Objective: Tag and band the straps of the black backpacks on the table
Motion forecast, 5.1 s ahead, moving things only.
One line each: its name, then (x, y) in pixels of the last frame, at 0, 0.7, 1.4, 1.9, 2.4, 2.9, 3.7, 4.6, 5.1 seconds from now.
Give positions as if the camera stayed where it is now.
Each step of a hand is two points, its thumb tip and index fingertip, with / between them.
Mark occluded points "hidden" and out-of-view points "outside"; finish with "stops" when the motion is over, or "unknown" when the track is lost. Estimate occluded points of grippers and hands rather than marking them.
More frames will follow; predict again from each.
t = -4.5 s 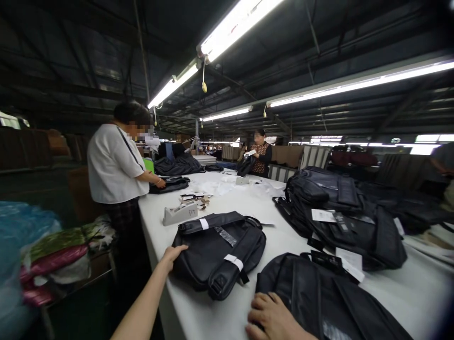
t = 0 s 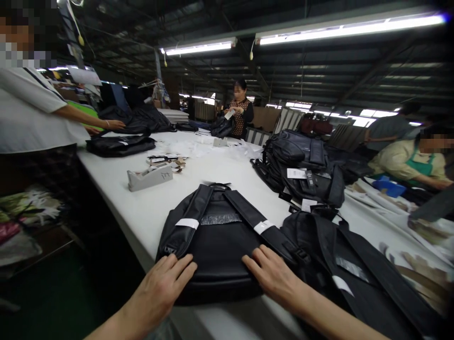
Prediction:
black backpack with white strap bands: (219, 241) (219, 245) (221, 248) (220, 219) (218, 203) (220, 198) (222, 199) (220, 203) (216, 207)
left hand: (170, 279)/(196, 266) (179, 294)/(207, 284) unknown
right hand: (259, 266)/(242, 257) (271, 293)/(246, 277) (227, 300)/(218, 265) (239, 186)/(237, 187) (229, 190)/(229, 191) (235, 189)/(230, 190) (235, 196)/(237, 199) (234, 188)/(238, 199) (235, 192)/(243, 202)

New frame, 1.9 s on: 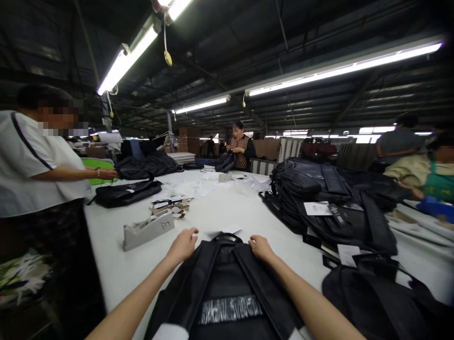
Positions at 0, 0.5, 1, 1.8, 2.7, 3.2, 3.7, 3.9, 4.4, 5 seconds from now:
black backpack with white strap bands: (228, 307) (225, 270) (228, 263) (230, 267) (229, 271) (224, 277) (246, 288) (237, 293) (228, 294) outside
left hand: (199, 241)/(202, 239) (210, 239)/(212, 240) (216, 248)/(219, 247) (222, 257)/(217, 261) (213, 234)/(208, 254) (217, 235)/(213, 248) (235, 217)/(236, 217) (246, 238)/(243, 223) (252, 271)/(245, 243) outside
right hand: (251, 238)/(249, 240) (239, 243)/(240, 244) (246, 243)/(240, 246) (247, 255)/(251, 258) (246, 241)/(252, 257) (248, 246)/(260, 260) (277, 252)/(285, 271) (276, 254)/(284, 272) unknown

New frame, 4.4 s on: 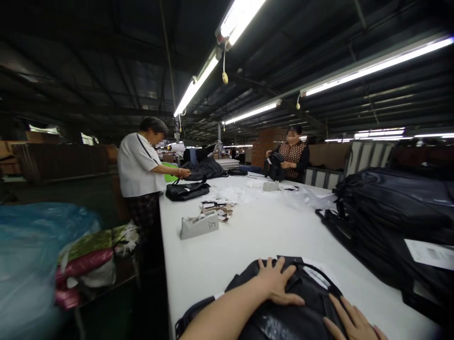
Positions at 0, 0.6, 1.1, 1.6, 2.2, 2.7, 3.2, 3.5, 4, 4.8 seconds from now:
black backpack with white strap bands: (273, 316) outside outside hidden hidden hidden hidden hidden hidden hidden
left hand: (305, 302)/(295, 263) outside outside unknown

